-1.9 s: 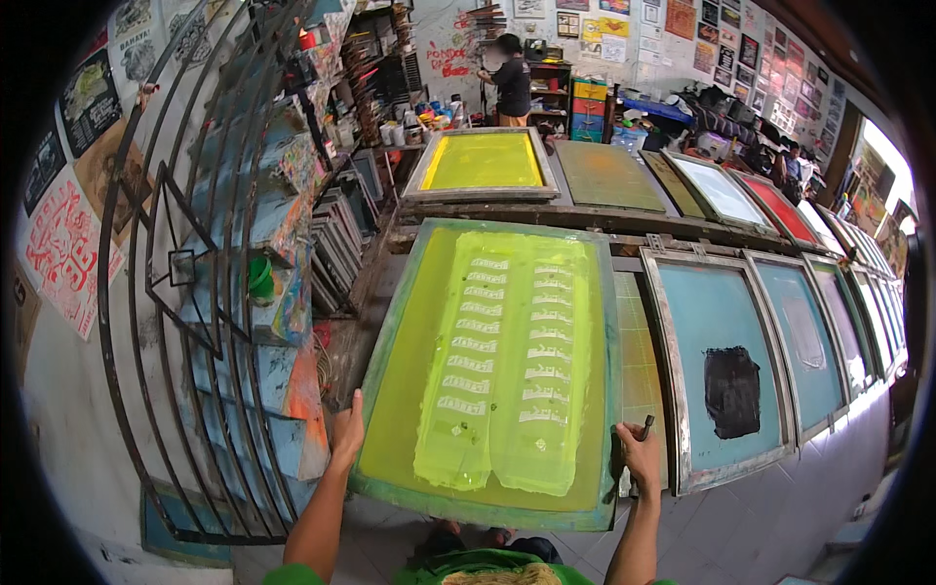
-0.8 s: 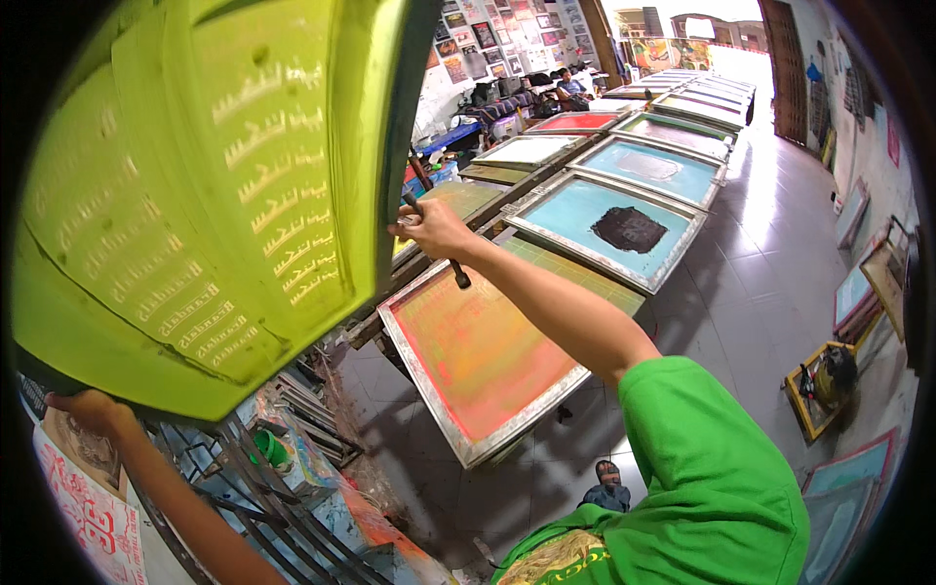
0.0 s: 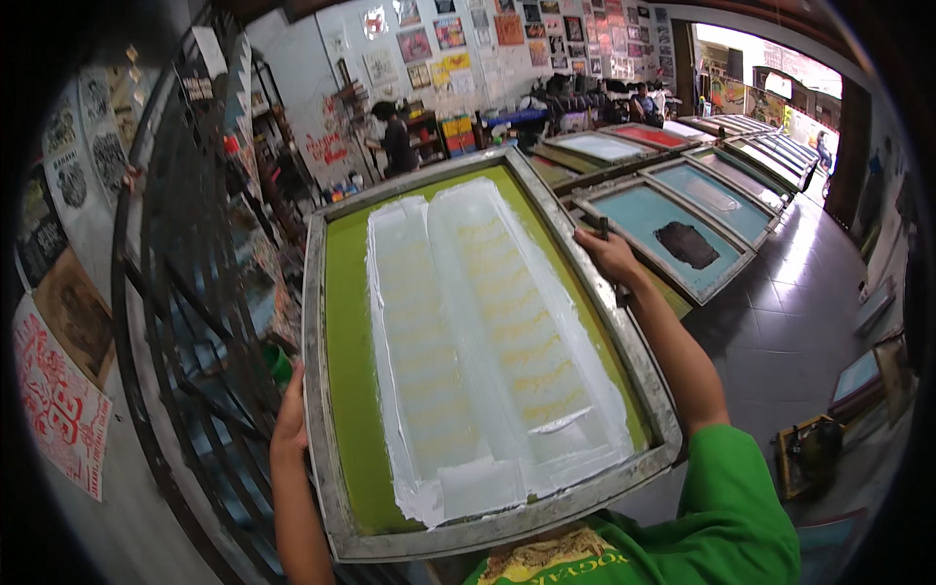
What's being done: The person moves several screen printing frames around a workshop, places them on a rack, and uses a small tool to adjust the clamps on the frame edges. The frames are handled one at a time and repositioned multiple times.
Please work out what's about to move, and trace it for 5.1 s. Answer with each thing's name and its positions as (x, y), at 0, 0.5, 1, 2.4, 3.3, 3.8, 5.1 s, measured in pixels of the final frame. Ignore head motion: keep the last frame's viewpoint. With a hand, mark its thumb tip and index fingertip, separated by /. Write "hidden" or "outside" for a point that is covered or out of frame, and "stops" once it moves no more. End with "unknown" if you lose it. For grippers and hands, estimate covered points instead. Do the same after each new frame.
green screen frame with white ink: (480, 351) (458, 329) (462, 311) (417, 180) (495, 244) stops
orange screen frame with red stains: (558, 309) (558, 309) (558, 309) (558, 309) (558, 309) (558, 309) (505, 201)
dark metal socket wrench: (610, 256) (581, 237) (597, 264) hidden (599, 454) (603, 446) (591, 391)
left hand: (297, 359)/(328, 355) (341, 406)/(358, 416) (347, 401)/(371, 408) (382, 242)/(387, 258) (412, 262)/(409, 258) (492, 310)/(476, 324) (442, 206)/(430, 191)
right hand: (577, 232)/(575, 235) (548, 229)/(549, 229) (564, 262)/(567, 260) (627, 462)/(642, 479) (602, 425)/(608, 446) (600, 421)/(612, 437) (575, 370)/(593, 371)

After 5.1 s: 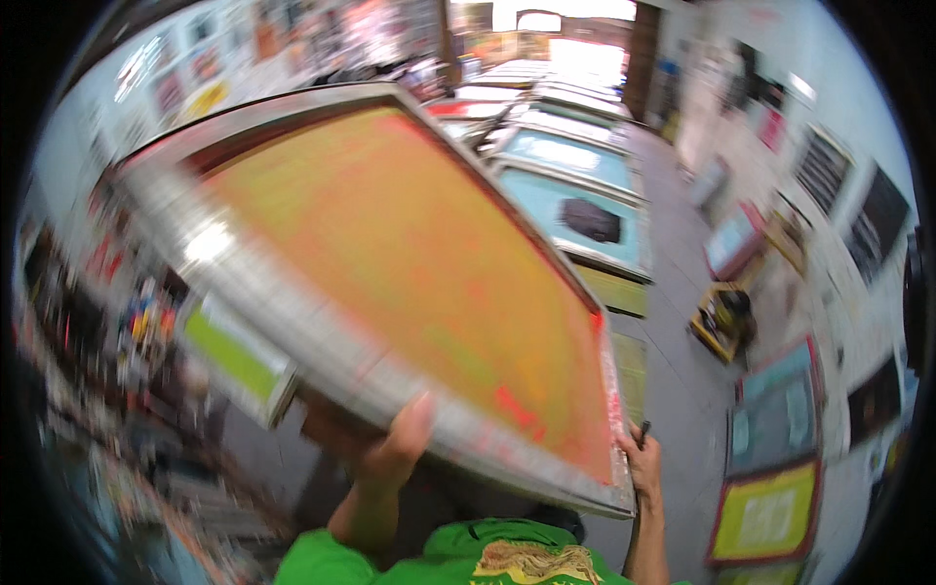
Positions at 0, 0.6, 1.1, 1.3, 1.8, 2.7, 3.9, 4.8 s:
orange screen frame with red stains: (417, 278) (644, 226) (701, 282) (693, 280) (643, 264) (387, 389) (309, 365) (274, 364)
dark metal socket wrench: (643, 443) (678, 488) (673, 498) (679, 496) (703, 451) (554, 482) (395, 417) (634, 536)
left hand: (424, 386)/(362, 356) (709, 373)/(684, 287) (787, 394)/(778, 297) (758, 373)/(728, 283) (663, 433)/(600, 389) (290, 445)/(309, 472) (240, 393)/(235, 420) (480, 530)/(462, 534)
right hand: (619, 437)/(620, 421) (689, 447)/(686, 444) (675, 484)/(666, 483) (680, 483)/(672, 480) (705, 438)/(691, 435) (525, 471)/(526, 476) (366, 417)/(392, 424) (627, 526)/(618, 536)

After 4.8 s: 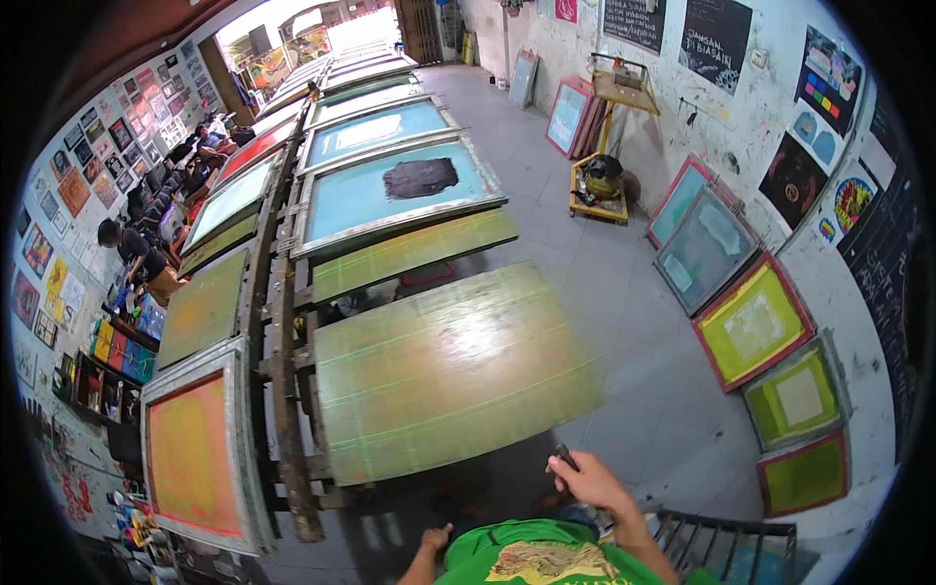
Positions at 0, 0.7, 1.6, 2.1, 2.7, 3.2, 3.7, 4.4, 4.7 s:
blue screen frame with yellow letters: (753, 563) (753, 563) (753, 563) (753, 563) (753, 563) (753, 563) (753, 563) (753, 563) (742, 579)
dark metal socket wrench: (572, 468) (724, 456) (766, 401) (782, 374) hidden hidden (741, 467) (794, 412) (800, 429)
left hand: (452, 521)/(443, 533) (664, 432)/(646, 437) (688, 246)/(679, 265) (755, 269)/(743, 285) (821, 321)/(812, 330) (830, 421)/(819, 424) (822, 514)/(819, 511) outside (792, 575)/(792, 581)
right hand: (551, 463)/(553, 476) (715, 447)/(715, 457) (711, 275)/(708, 290) (781, 336)/(779, 352) (691, 404)/(682, 404) (721, 416)/(713, 407) (745, 479)/(736, 471) (795, 424)/(792, 413) (796, 445)/(792, 434)

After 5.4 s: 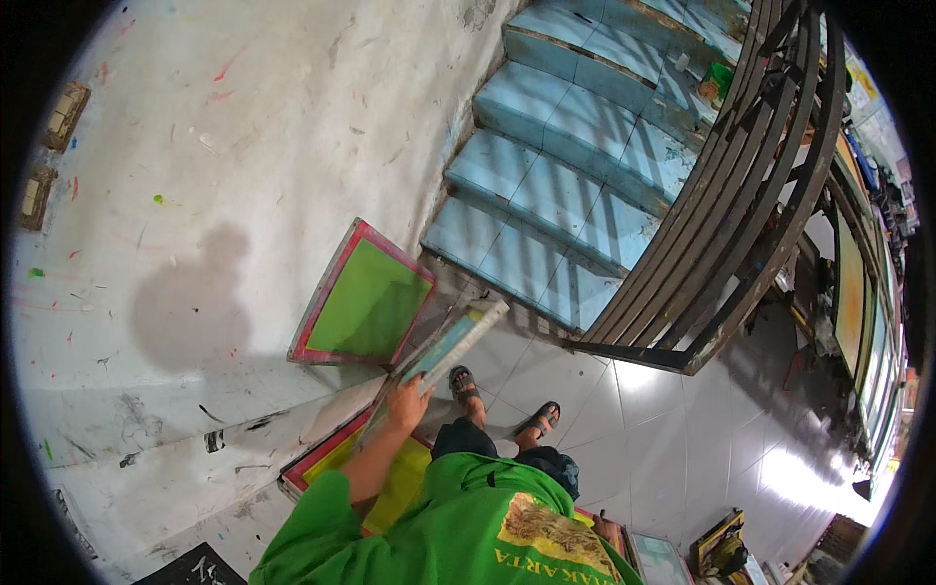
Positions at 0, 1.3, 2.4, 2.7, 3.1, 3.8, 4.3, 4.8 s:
blue screen frame with yellow letters: (443, 348) (691, 513) (852, 354) (839, 319) (838, 290) (834, 276) (853, 288) (860, 278)
dark metal socket wrench: (601, 519) outside (853, 490) (852, 433) (861, 392) (865, 374) (875, 377) (848, 278)
left hand: (433, 386)/(419, 370) (646, 525)/(659, 500) (834, 320)/(815, 332) (833, 305)/(818, 314) (838, 289)/(824, 296) (836, 287)/(825, 289) (831, 285)/(822, 284) (830, 292)/(824, 273)
right hand: (596, 506)/(592, 514) (703, 572)/(700, 581) (858, 473)/(854, 487) (857, 415)/(852, 428) (862, 380)/(860, 389) (864, 365)/(863, 371) (880, 359)/(873, 361) (852, 269)/(841, 263)

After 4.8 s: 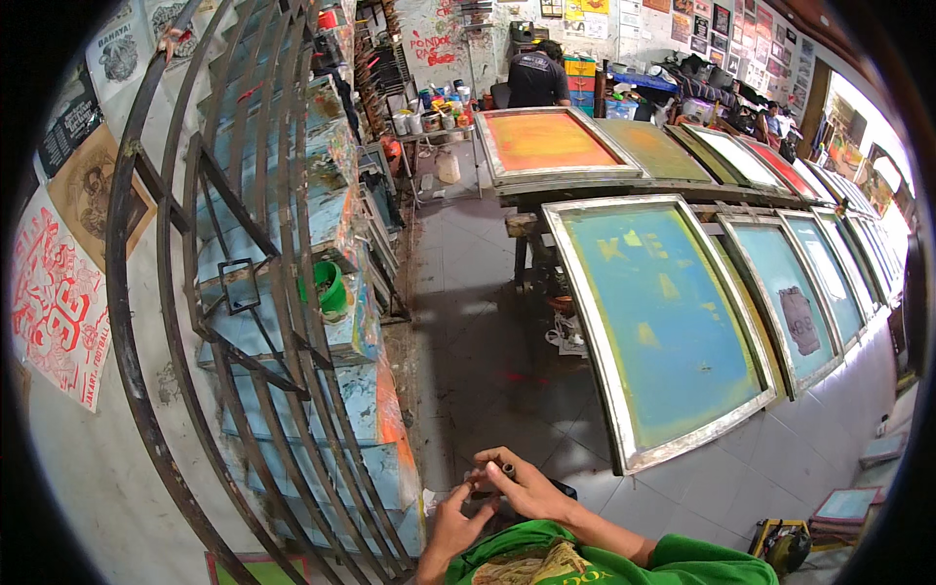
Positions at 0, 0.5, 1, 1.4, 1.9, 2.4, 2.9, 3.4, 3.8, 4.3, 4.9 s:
dark metal socket wrench: (502, 474) (423, 353) (382, 283) (382, 213) (403, 147) (440, 117) (477, 102) (517, 88) (526, 87) (559, 92) (555, 94)
left hand: (494, 501)/(481, 472) (449, 421)/(454, 413) (379, 272)/(395, 287) (382, 206)/(385, 219) (406, 143)/(409, 150) (448, 110)/(454, 120) (488, 88)/(494, 99) (521, 81)/(537, 88) (598, 92)/(599, 98) (676, 138)/(677, 140) (681, 147)/(684, 149)
right hand: (490, 465)/(480, 457) (413, 399)/(425, 374) (431, 257)/(442, 248) (421, 209)/(431, 208) (435, 148)/(445, 149) (460, 93)/(467, 98) (487, 89)/(494, 95) (520, 89)/(523, 91) (529, 87)/(529, 88) (560, 91)/(556, 92) (556, 94)/(557, 95)

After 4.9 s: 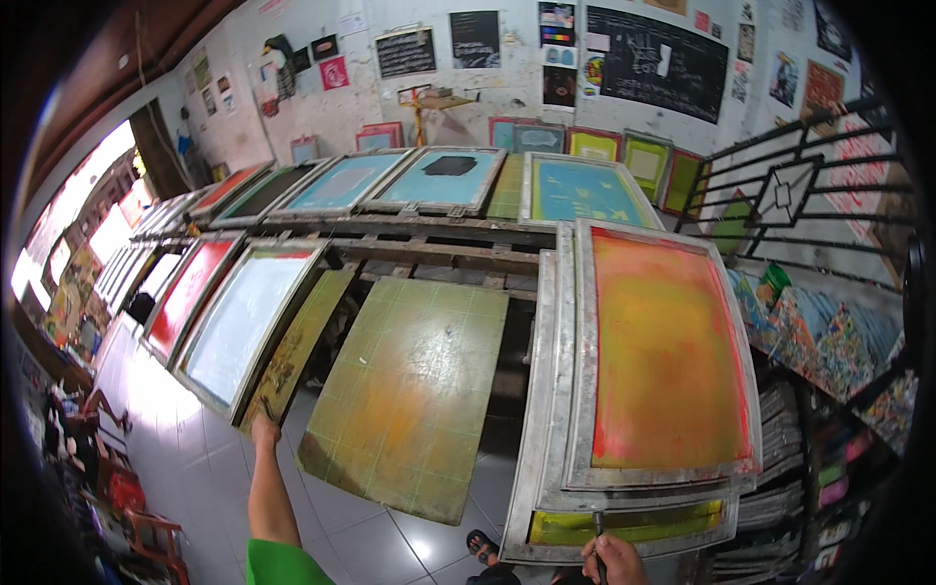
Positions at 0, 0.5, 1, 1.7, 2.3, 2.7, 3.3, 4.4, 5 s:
dark metal socket wrench: (600, 544) (738, 540) (816, 520) (795, 408) (768, 316) (732, 240) (648, 165) (614, 176) (614, 175)
silver open-end wrench: (265, 408) (599, 464) (830, 471) (793, 385) (754, 295) (719, 221) (675, 174) (615, 155) (604, 162)
left hand: (270, 420)/(266, 418) (607, 495)/(601, 496) (828, 489)/(824, 487) (805, 389)/(797, 388) (752, 288)/(746, 300) (715, 225)/(720, 231) (652, 163)/(651, 170) (616, 175)/(617, 176) (616, 172)/(617, 174)
right hand: (602, 535)/(582, 555) (742, 531)/(731, 550) (820, 494)/(803, 493) (791, 389)/(785, 405) (759, 295)/(765, 313) (721, 219)/(729, 235) (670, 166)/(672, 178) (614, 153)/(613, 158) (600, 160)/(603, 164)

